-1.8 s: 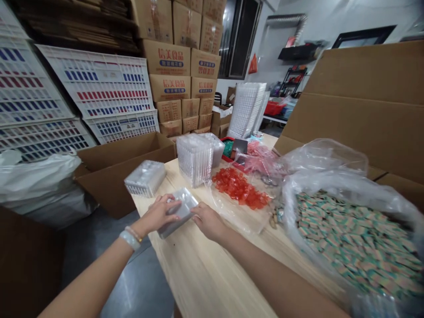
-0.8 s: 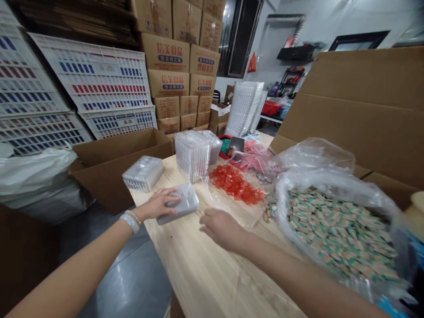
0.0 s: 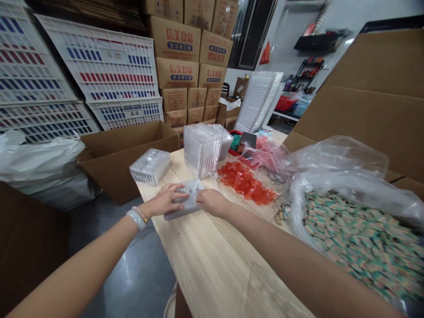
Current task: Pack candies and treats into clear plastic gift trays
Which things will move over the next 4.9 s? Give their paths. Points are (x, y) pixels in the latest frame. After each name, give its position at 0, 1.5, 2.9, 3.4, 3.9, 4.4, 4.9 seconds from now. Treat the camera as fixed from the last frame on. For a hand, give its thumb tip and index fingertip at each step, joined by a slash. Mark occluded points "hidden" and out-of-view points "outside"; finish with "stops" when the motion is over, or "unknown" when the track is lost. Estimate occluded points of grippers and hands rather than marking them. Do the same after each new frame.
short stack of clear plastic trays: (184, 200) (205, 226) (208, 235) (208, 235) (208, 235) (214, 236) (200, 220)
single clear plastic tray: hidden (203, 231) outside outside hidden hidden hidden
left hand: (184, 208)/(189, 196) (200, 228)/(199, 229) (293, 306)/outside (212, 198)/(208, 188) unknown
right hand: (199, 203)/(198, 206) (226, 236)/(218, 227) outside/(314, 314) (307, 281)/(303, 283) (245, 226)/(239, 218) (231, 238)/(226, 226) (218, 220)/(213, 212)

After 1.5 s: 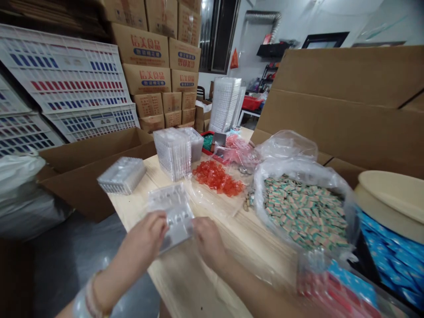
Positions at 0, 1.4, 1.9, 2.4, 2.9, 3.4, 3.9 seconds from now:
short stack of clear plastic trays: (172, 223) (175, 230) (175, 230) (175, 230) (180, 230) (169, 218) (166, 216)
single clear plastic tray: (174, 228) (252, 288) (261, 305) hidden hidden hidden hidden
left hand: (167, 224)/(167, 226) (245, 273)/(246, 284) (181, 197)/(179, 188) unknown
right hand: (195, 228)/(188, 222) (271, 283)/(264, 276) (259, 252)/(259, 255) (210, 216)/(207, 211) (200, 229)/(195, 220) (189, 216)/(184, 209) (181, 219)/(182, 204)

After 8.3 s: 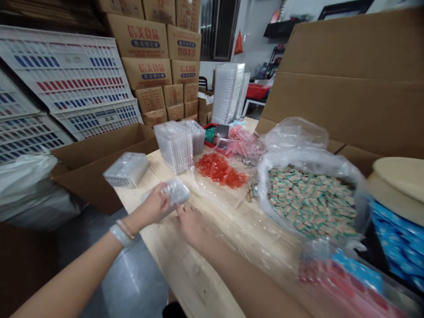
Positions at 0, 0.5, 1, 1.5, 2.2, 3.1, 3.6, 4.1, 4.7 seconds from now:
short stack of clear plastic trays: (167, 198) (159, 191) stops
single clear plastic tray: (166, 205) (192, 242) (190, 233) stops
stack of filled gift trays: (341, 278) (341, 278) (342, 275) (335, 271) (393, 297) stops
red wrapped candy: hidden hidden hidden hidden hidden hidden hidden (239, 192) (240, 206)
left hand: (170, 201)/(167, 205) (200, 251)/(200, 242) (376, 284)/(340, 247) unknown
right hand: (179, 218)/(175, 206) outside/(263, 293) outside outside outside (254, 209)/(249, 212) (230, 187)/(227, 182) (238, 192)/(237, 189) (236, 205)/(239, 204)

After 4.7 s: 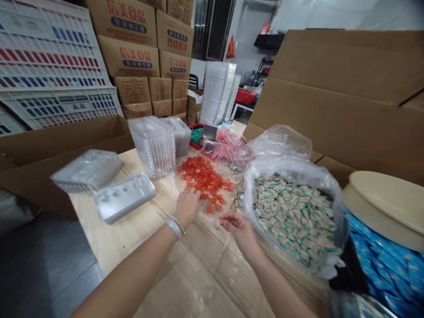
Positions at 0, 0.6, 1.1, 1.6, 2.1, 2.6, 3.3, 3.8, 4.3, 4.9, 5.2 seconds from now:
red wrapped candy: (224, 221) (175, 230) hidden hidden hidden hidden hidden hidden (178, 246) stops
red wrapped candy: (192, 189) (159, 241) (159, 247) (171, 236) (170, 245) hidden hidden hidden (169, 251) stops
red wrapped candy: hidden hidden hidden hidden hidden (222, 206) (200, 227) (196, 241) (184, 271) (163, 250) (162, 252)
red wrapped candy: hidden hidden hidden hidden hidden (207, 203) (193, 233) (189, 247) (174, 276) (136, 272) (138, 271)
left hand: (202, 201)/(202, 197) (163, 245)/(161, 239) (167, 250)/(163, 248) (160, 247)/(166, 239) (154, 256)/(159, 243) (211, 211)/(214, 205) (197, 228)/(201, 231) (190, 249)/(197, 240) (179, 279)/(183, 283) (132, 277)/(141, 257) (136, 273)/(144, 260)
right hand: (220, 220)/(223, 218) (178, 230)/(171, 231) (174, 245)/(163, 234) (175, 240)/(169, 237) (182, 242)/(177, 231) (222, 212)/(218, 207) (199, 233)/(202, 227) (198, 247)/(197, 250) (184, 282)/(177, 281) (157, 252)/(160, 253) (155, 261)/(153, 253)

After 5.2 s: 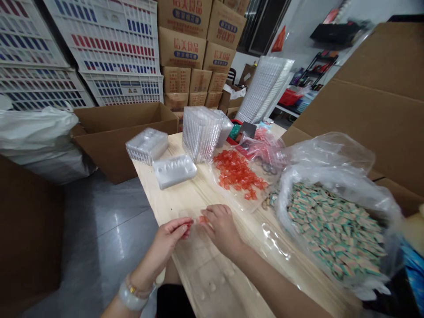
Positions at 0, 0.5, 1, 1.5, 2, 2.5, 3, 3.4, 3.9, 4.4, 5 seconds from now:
red wrapped candy: (187, 226) (198, 233) (195, 220) stops
red wrapped candy: hidden hidden hidden (252, 195) (252, 209) (229, 227) (214, 244) (183, 223) (186, 222) stops
red wrapped candy: hidden hidden hidden (237, 178) (249, 198) (229, 223) (204, 240) (167, 227) (200, 244) outside outside
left hand: (192, 225)/(194, 219) (196, 233)/(198, 234) (189, 223)/(191, 211) (245, 188)/(246, 188) (251, 202)/(245, 202) (233, 229)/(232, 225) (211, 242)/(207, 240) (177, 227)/(174, 225) (200, 246)/(202, 243) outside/(253, 316) outside
right hand: (201, 223)/(199, 217) (200, 234)/(196, 230) (211, 215)/(211, 205) (255, 200)/(251, 197) (255, 212)/(254, 213) (234, 235)/(228, 225) (216, 251)/(211, 244) (185, 224)/(183, 228) (202, 248)/(199, 242) outside/(257, 306) outside

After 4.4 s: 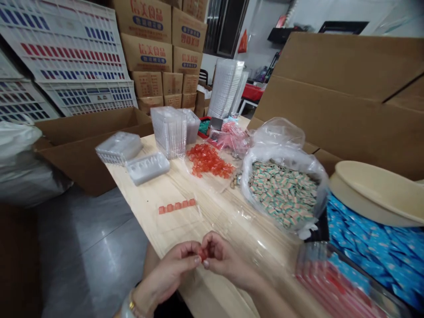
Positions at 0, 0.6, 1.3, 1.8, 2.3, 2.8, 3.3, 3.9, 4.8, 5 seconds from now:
red wrapped candy: (203, 254) (205, 267) (215, 257) (211, 255) (210, 253) (214, 261) (201, 236) (210, 228) (210, 228) hidden
red wrapped candy: hidden hidden hidden hidden hidden hidden hidden hidden (195, 206) (189, 233)
red wrapped candy: hidden hidden hidden hidden hidden hidden hidden hidden (215, 221) (204, 230)
left hand: (203, 257)/(204, 257) (210, 273)/(206, 270) (219, 262)/(212, 260) (212, 260)/(210, 260) (213, 254)/(212, 259) (213, 257)/(208, 269) (192, 245)/(202, 244) (204, 211)/(208, 209) (198, 202)/(195, 203) (189, 234)/(185, 231)
right hand: (203, 263)/(206, 249) (206, 276)/(213, 269) (217, 258)/(221, 262) (211, 256)/(215, 260) (215, 257)/(212, 255) (215, 263)/(208, 258) (204, 234)/(205, 236) (217, 215)/(214, 207) (218, 220)/(215, 218) (208, 234)/(200, 234)

